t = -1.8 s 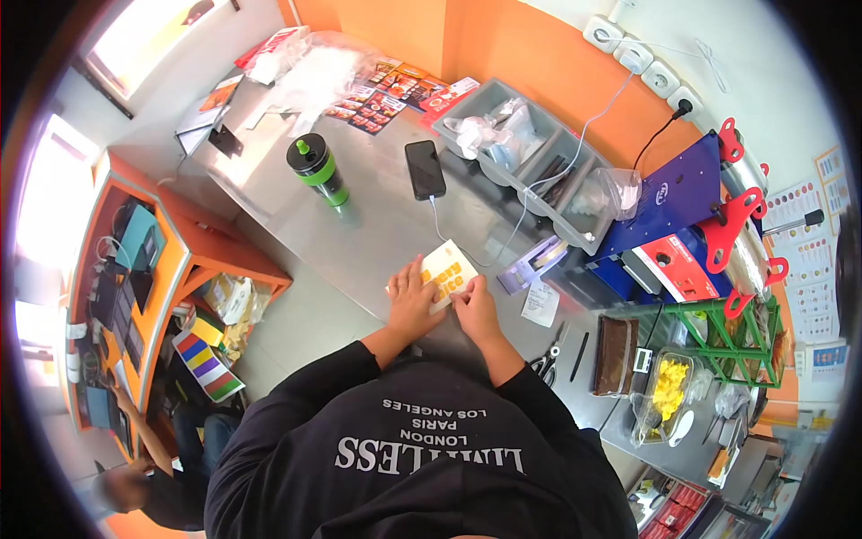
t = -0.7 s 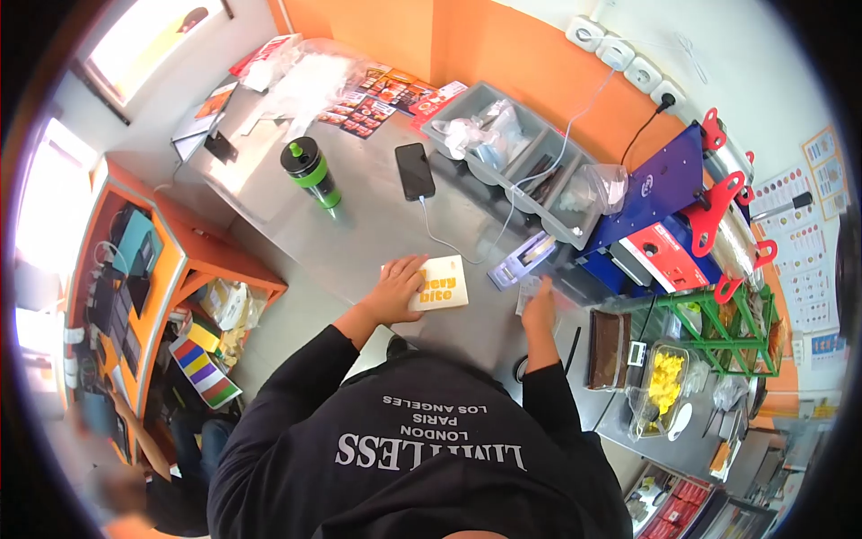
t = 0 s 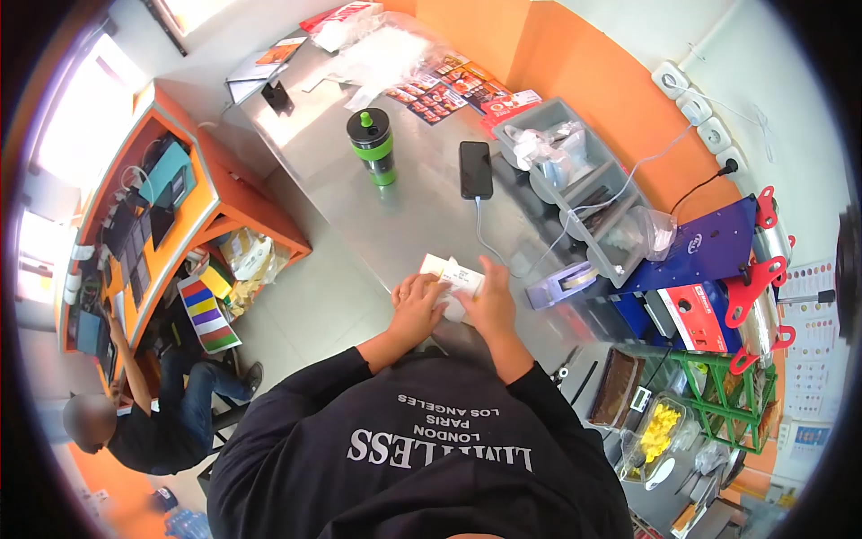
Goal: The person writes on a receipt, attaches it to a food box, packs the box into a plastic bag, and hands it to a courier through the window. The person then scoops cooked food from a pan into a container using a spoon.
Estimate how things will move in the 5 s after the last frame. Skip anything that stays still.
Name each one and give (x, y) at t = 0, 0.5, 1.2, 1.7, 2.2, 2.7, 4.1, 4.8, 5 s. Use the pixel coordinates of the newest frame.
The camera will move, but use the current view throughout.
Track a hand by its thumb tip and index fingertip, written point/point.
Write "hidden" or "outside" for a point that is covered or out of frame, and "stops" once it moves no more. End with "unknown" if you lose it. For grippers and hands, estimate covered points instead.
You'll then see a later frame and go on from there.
white paper receipt: (459, 287) (455, 290) (456, 287) (455, 288) (455, 286) (449, 286) (426, 238) stops
left hand: (440, 304)/(446, 284) (440, 315)/(461, 296) (437, 315)/(461, 294) (438, 319)/(458, 295) (442, 311)/(461, 294) (436, 312)/(457, 296) (333, 81)/(337, 74) (368, 69)/(369, 64) (365, 71)/(364, 69)
right hand: (465, 291)/(484, 265) (553, 285)/(550, 289) (515, 280)/(511, 282) (464, 271)/(466, 267) (466, 270)/(470, 257) (461, 280)/(461, 251) (402, 264)/(435, 228) (419, 373)/(443, 365) (426, 379)/(444, 372)

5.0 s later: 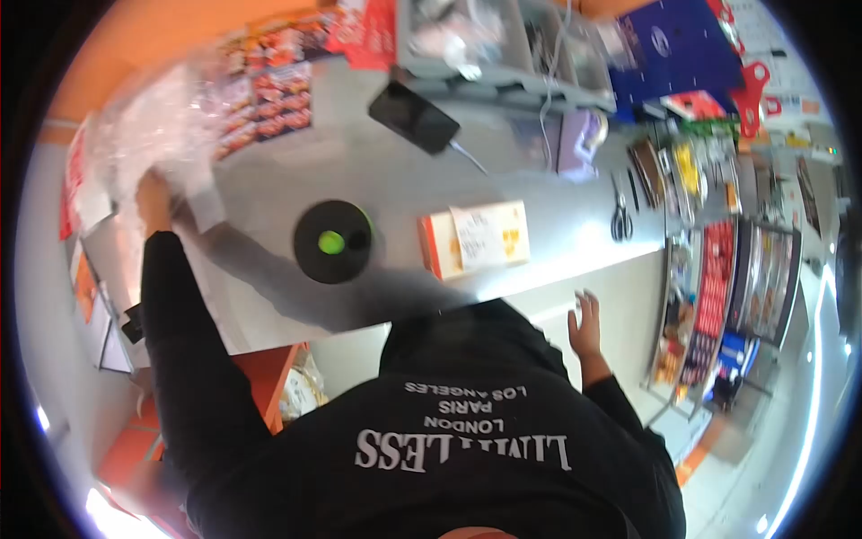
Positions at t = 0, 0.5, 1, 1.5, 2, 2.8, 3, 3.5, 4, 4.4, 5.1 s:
clear plastic bag: hidden (127, 217) (117, 350) (504, 419) (502, 382) (463, 402) (463, 416) (459, 415) (483, 363) (477, 347) (486, 374)
left hand: (158, 169)/(153, 169) (106, 217)/(104, 216) (106, 452)/(97, 436) (502, 445)/(508, 441) (428, 511)/(420, 499) (414, 481)/(422, 482) (420, 485)/(426, 486) (422, 479)/(423, 479) (474, 398)/(458, 405) (483, 361)/(482, 358) (454, 407)/(439, 406)
right hand: (570, 311)/(575, 293) (571, 290)/(571, 277) (575, 239)/(573, 225) (543, 312)/(524, 302) (519, 296)/(535, 323) (487, 325)/(483, 331) (493, 345)/(490, 346) (477, 349)/(480, 351) (489, 371)/(494, 360) (482, 356)/(489, 346) (490, 335)/(509, 319)

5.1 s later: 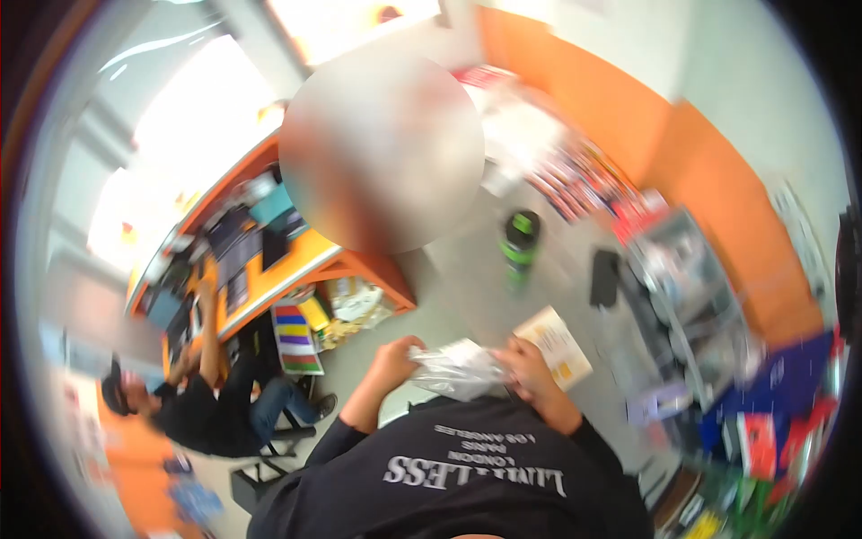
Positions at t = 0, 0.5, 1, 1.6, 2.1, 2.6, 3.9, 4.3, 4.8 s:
white and yellow food box: (554, 349) (554, 349) (554, 349) (554, 349) (554, 349) (554, 349) hidden (546, 342) (600, 351)
white paper receipt: (552, 345) hidden hidden hidden hidden hidden hidden (543, 337) (605, 348)
clear plastic bag: (458, 369) (454, 337) (443, 334) (422, 336) (470, 324) (497, 318) (517, 293) (505, 299) (518, 321)
left hand: (419, 361)/(419, 347) (387, 335)/(382, 326) (394, 322)/(393, 318) (364, 317)/(370, 316) (432, 313)/(427, 286) (415, 294)/(420, 285) (456, 303)/(456, 293) (445, 305)/(450, 282) (471, 309)/(476, 300)
right hand: (496, 349)/(512, 359) (509, 333)/(526, 328) (473, 334)/(478, 318) (484, 333)/(490, 328) (504, 291)/(496, 278) (560, 313)/(569, 303) (497, 311)/(502, 298) (525, 370)/(557, 328) (576, 384)/(605, 325)

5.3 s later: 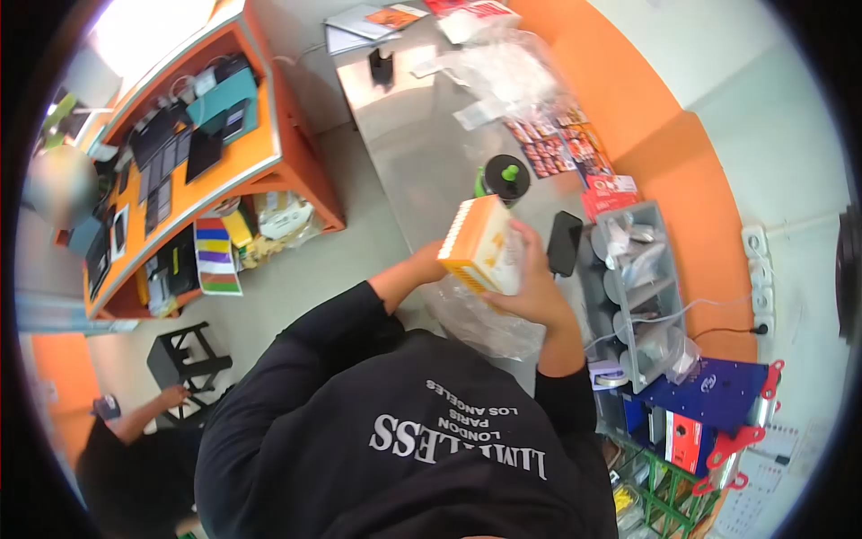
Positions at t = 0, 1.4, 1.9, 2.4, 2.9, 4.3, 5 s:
white and yellow food box: (482, 245) (509, 280) (509, 282) (508, 305) (532, 312) (493, 310) (499, 331)
white paper receipt: (506, 255) (512, 278) (511, 281) (508, 304) (536, 313) hidden hidden
clear plastic bag: (482, 319) (503, 285) (507, 293) (511, 310) (551, 321) (500, 313) (500, 296)
left hand: (463, 258)/(471, 248) (450, 291)/(475, 254) (450, 300)/(447, 300) (462, 328)/(464, 333) (511, 250)/(525, 249) (490, 331)/(506, 301) (493, 339)/(496, 302)
right hand: (484, 296)/(512, 223) (521, 293)/(504, 263) (551, 302)/(550, 306) (557, 335)/(551, 336) (617, 330)/(626, 317) (479, 318)/(489, 292) (508, 295)/(506, 285)

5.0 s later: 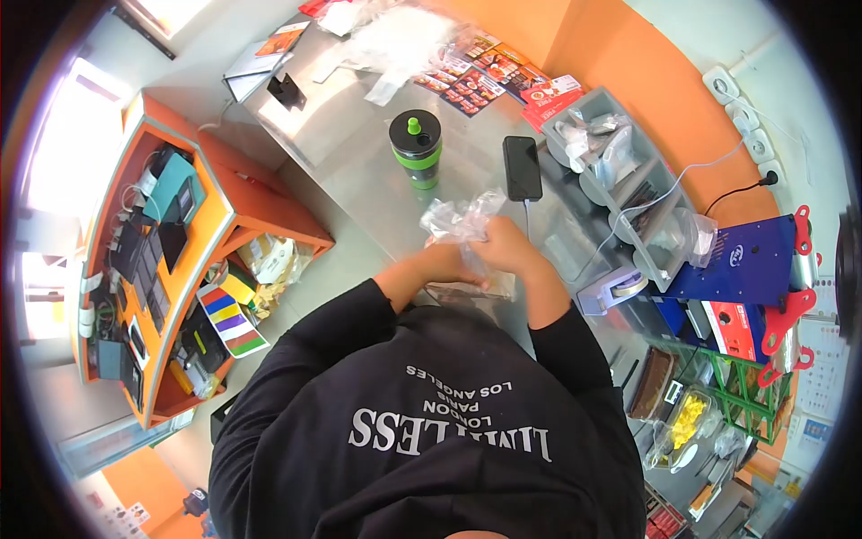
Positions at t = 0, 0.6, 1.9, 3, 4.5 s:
white and yellow food box: (482, 280) (464, 265) (529, 254) (462, 275) (462, 275)
clear plastic bag: (466, 245) (478, 259) (572, 284) (483, 286) (479, 293)
left hand: (477, 291)/(470, 252) (480, 254)/(481, 242) (571, 239)/(594, 232) (476, 277)/(481, 258) (472, 285)/(485, 279)
right hand: (469, 241)/(465, 232) (497, 267)/(496, 256) (535, 233)/(549, 218) (661, 287)/(663, 286) (490, 273)/(500, 257)

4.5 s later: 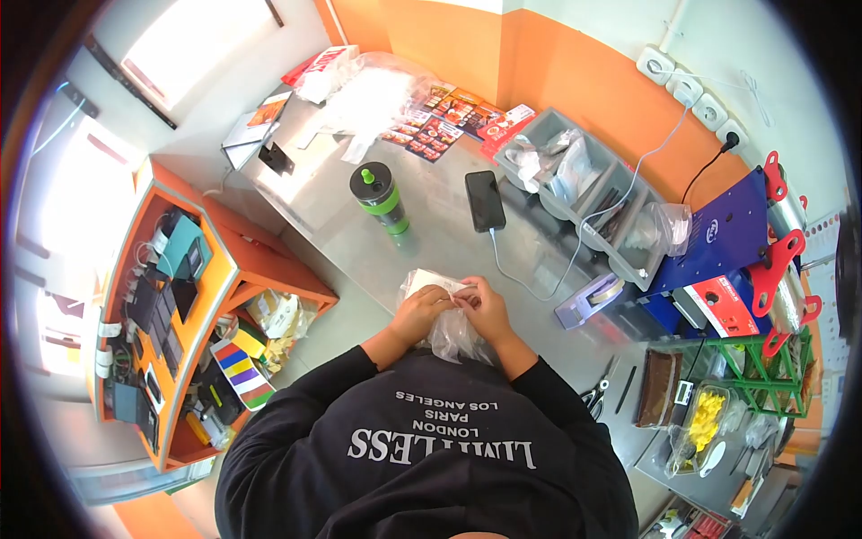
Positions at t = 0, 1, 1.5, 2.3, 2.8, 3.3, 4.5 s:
clear plastic bag: (447, 318) (446, 314) (459, 292) (439, 311) stops
left hand: (440, 311)/(451, 304) (437, 305)/(443, 293) (450, 295)/(445, 291) (438, 306)/(440, 302) (430, 302)/(437, 302) (440, 308)/(439, 303) (439, 306)/(437, 302)
right hand: (456, 298)/(463, 282) (461, 297)/(457, 291) (442, 319)/(435, 306) (455, 304)/(457, 301) (456, 298)/(457, 293) (457, 305)/(457, 301) (453, 311)/(457, 307)

